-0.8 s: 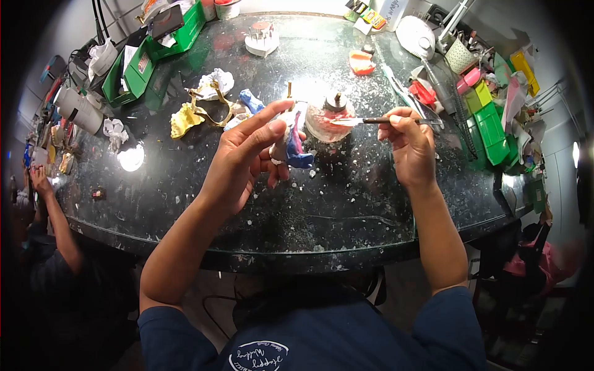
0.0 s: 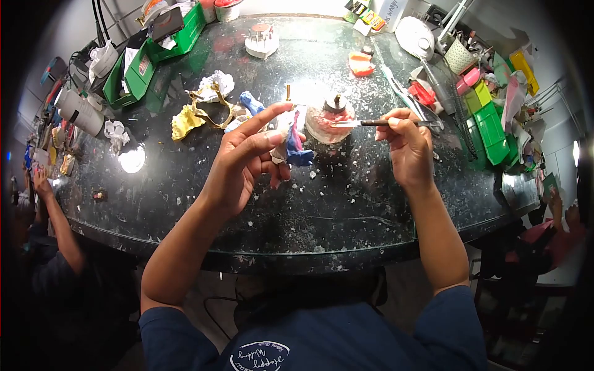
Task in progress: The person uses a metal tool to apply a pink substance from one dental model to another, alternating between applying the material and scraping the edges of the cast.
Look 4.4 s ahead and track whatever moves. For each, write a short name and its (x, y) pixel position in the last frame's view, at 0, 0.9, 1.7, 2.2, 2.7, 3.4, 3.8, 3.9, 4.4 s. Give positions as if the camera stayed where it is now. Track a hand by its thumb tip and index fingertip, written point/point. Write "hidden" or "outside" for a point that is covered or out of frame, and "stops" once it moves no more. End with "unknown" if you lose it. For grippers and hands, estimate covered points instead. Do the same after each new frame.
blue dental cast with pink wax on a brass articulator: (293, 136) (292, 136) (293, 137) (293, 138) (292, 138) (283, 135) (273, 129) (271, 128) (257, 125)
metal wax knife with dark handle: (382, 123) (387, 115) (396, 105) (396, 105) (374, 135) (391, 118) stops
left hand: (272, 137)/(287, 107) (273, 136)/(287, 107) (276, 130)/(285, 111) (275, 130)/(285, 113) (276, 131)/(286, 112) (262, 123)/(280, 109) (241, 117)/(273, 106) (236, 115)/(272, 108) (226, 111)/(278, 111)
right hand: (397, 120)/(390, 117) (402, 114)/(396, 110) (406, 105)/(401, 102) (407, 105)/(402, 102) (389, 132)/(382, 124) (409, 119)/(400, 111) (408, 115)/(401, 112) stops

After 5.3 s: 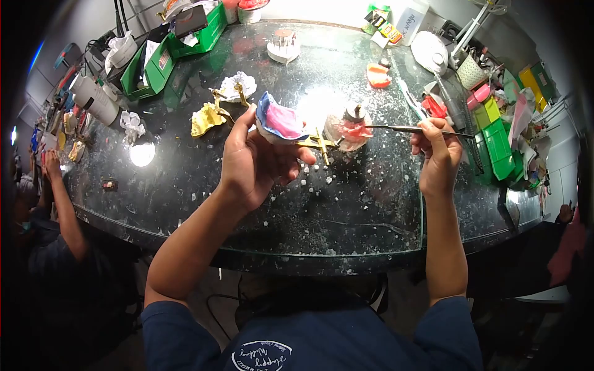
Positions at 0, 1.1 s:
blue dental cast with pink wax on a brass articulator: (283, 123) (303, 140)
metal wax knife with dark handle: (414, 130) (384, 129)
left hand: (251, 108)/(305, 124) (270, 121)/(319, 130)
right hand: (428, 122)/(423, 125) (415, 126)/(422, 111)

